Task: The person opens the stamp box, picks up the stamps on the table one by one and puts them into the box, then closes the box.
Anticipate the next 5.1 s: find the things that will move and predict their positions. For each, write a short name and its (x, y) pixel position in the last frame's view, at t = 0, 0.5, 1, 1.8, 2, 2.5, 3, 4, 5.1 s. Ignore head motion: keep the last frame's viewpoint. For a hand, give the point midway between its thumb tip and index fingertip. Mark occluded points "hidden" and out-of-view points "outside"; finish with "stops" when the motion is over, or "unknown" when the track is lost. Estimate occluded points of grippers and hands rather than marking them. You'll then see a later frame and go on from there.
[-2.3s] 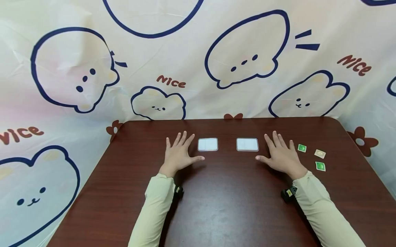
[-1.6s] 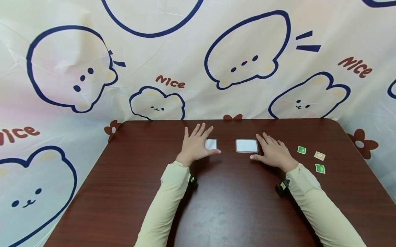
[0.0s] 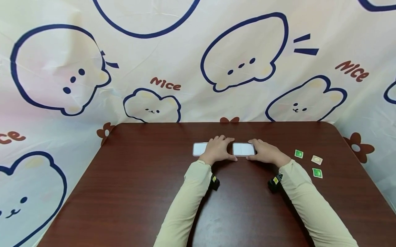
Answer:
clear plastic box lid: (244, 149) (244, 149) (244, 149) (246, 149) (249, 154) (249, 171) (251, 182) (250, 183) (248, 184)
left hand: (232, 149) (234, 149) (234, 149) (233, 149) (233, 149) (233, 148) (233, 148) (233, 148) (203, 139)
right hand: (244, 150) (244, 149) (244, 149) (247, 151) (249, 156) (249, 172) (250, 182) (249, 178) (226, 152)

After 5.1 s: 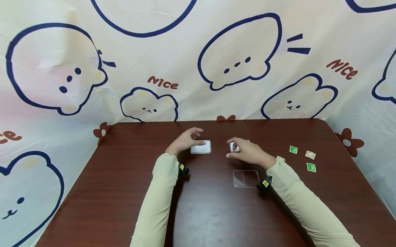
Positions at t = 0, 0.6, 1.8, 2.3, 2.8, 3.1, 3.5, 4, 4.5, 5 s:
clear plastic box lid: (201, 147) (201, 147) (201, 147) (200, 147) (200, 146) (200, 146) (201, 147) (201, 147) (201, 157) (201, 170)
left hand: (201, 137) (193, 142) (191, 148) stops
right hand: (223, 149) (208, 148) (204, 147) (204, 147) (204, 146) (203, 147) (204, 146) (205, 149) (206, 159) (206, 171)

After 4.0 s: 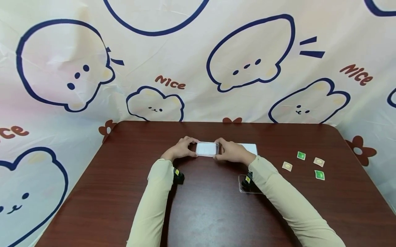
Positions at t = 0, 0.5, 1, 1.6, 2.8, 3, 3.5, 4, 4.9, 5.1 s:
clear plastic box lid: (207, 149) (207, 160) (207, 173) (206, 182) (206, 184) (213, 187) stops
left hand: (195, 149) (195, 149) (195, 149) (195, 149) (195, 146) (194, 143) (205, 139) (227, 140) (235, 147) (235, 147)
right hand: (210, 151) (211, 161) (211, 173) (210, 181) (209, 181) (211, 175) (227, 161) (260, 148) (285, 160) (284, 163)

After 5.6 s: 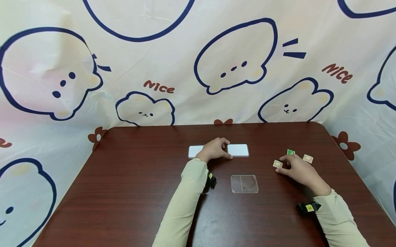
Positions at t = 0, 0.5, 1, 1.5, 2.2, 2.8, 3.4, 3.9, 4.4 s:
yellow stamp: (278, 164) (278, 163) (271, 159) (256, 151) (239, 150) (235, 150) stops
right hand: (274, 165) (274, 164) (267, 160) (252, 151) (234, 149) (231, 150) (230, 149) (246, 145) (271, 144)

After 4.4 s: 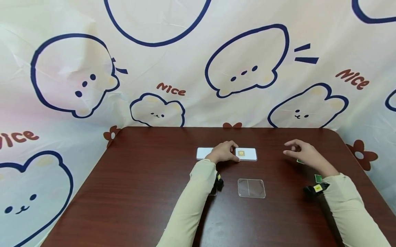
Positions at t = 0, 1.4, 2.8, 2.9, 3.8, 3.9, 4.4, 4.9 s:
yellow stamp: hidden (319, 165) (318, 162) (316, 160) (282, 148) (278, 147) (261, 147) (254, 150)
right hand: (280, 148) (316, 165) (314, 161) (312, 159) (278, 148) (275, 147) (258, 147) (251, 150)

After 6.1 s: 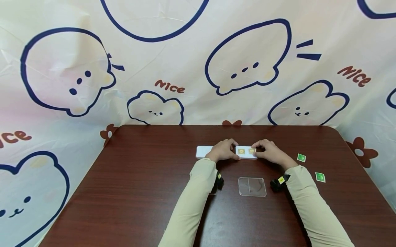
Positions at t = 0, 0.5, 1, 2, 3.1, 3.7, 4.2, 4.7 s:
left hand: (235, 151) (236, 151) (233, 150) (205, 147) (196, 152) stops
right hand: (249, 151) (256, 147) (276, 147) (299, 156) (296, 160) (296, 160) (296, 161) (292, 158)

